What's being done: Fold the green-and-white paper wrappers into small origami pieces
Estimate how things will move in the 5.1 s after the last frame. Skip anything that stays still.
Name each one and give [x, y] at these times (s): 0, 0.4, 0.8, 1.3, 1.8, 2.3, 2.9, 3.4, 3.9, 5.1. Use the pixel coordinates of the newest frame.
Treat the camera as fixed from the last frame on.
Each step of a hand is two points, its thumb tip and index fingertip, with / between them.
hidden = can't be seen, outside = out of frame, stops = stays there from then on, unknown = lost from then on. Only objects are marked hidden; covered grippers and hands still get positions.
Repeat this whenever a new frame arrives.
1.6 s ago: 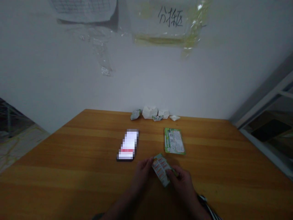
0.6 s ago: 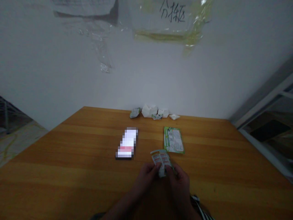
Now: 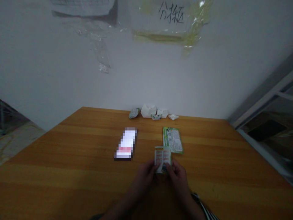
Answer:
small green-and-white printed paper wrapper: [163, 159] [162, 159] [162, 161] [164, 161] [163, 160] [164, 163] [165, 162] [164, 163] [162, 164] [165, 168]
left hand: [160, 166]/[163, 163] [160, 163]/[164, 161] [159, 162]/[164, 163] [160, 168]/[163, 167] [160, 163]/[160, 160] [159, 162]/[161, 161] [162, 168]/[156, 165] [160, 163]/[153, 160] [158, 161]/[158, 164] [162, 167]/[165, 170]
right hand: [165, 164]/[163, 166] [172, 168]/[175, 150] [168, 175]/[164, 162] [170, 169]/[168, 168] [167, 165]/[167, 171] [166, 165]/[166, 170] [168, 164]/[166, 169] [166, 166]/[164, 169] [170, 163]/[171, 158] [170, 164]/[169, 172]

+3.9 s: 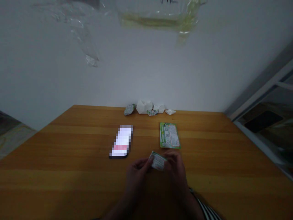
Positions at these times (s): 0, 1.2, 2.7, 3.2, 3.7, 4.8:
small green-and-white printed paper wrapper: [158, 161] [161, 165] [155, 179] [156, 169] [156, 167] [155, 170]
left hand: [154, 158]/[154, 161] [158, 164]/[162, 167] [154, 165]/[156, 169] [156, 165]/[153, 170] [154, 162]/[154, 166] [153, 166]/[156, 167]
right hand: [166, 160]/[167, 155] [166, 160]/[166, 169] [157, 171]/[161, 176] [159, 167]/[159, 167] [161, 163]/[161, 165] [159, 164]/[159, 170]

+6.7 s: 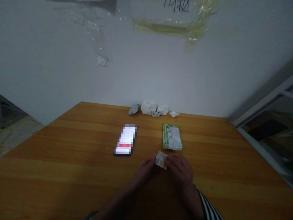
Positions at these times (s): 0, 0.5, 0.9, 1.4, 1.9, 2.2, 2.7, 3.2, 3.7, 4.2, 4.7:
small green-and-white printed paper wrapper: [161, 160] [158, 163] [160, 161] [161, 160] [161, 160] [162, 159] [162, 159] [165, 163] [162, 159] [155, 160] [158, 163]
left hand: [155, 155]/[163, 159] [157, 158]/[157, 151] [165, 167]/[169, 163] [158, 158]/[161, 155] [159, 160]/[164, 156] [158, 157]/[163, 157] [157, 158]/[160, 157] [160, 161]/[161, 174] [159, 158]/[159, 169] [153, 152]/[154, 160] [157, 157]/[154, 150]
right hand: [168, 164]/[164, 161] [161, 167]/[159, 169] [163, 161]/[165, 167] [163, 160]/[165, 165] [166, 157]/[165, 162] [166, 160]/[165, 165] [163, 160]/[165, 151] [161, 164]/[162, 152] [162, 163]/[163, 151] [156, 169]/[158, 152] [162, 163]/[159, 158]

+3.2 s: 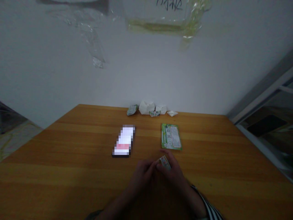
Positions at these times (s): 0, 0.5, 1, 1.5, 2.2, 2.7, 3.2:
small green-and-white printed paper wrapper: [164, 163] [161, 159] [153, 160] [156, 163] [160, 160] stops
left hand: [159, 161]/[159, 174] [157, 159]/[158, 169] [151, 153]/[152, 160] [156, 157]/[152, 151] [158, 167]/[160, 163] [158, 161]/[157, 160] [157, 158]/[151, 155]
right hand: [159, 164]/[161, 152] [161, 163]/[161, 150] [155, 170]/[157, 152] [160, 163]/[158, 158] [163, 163]/[161, 161] [162, 162]/[160, 163] [162, 162]/[163, 152]

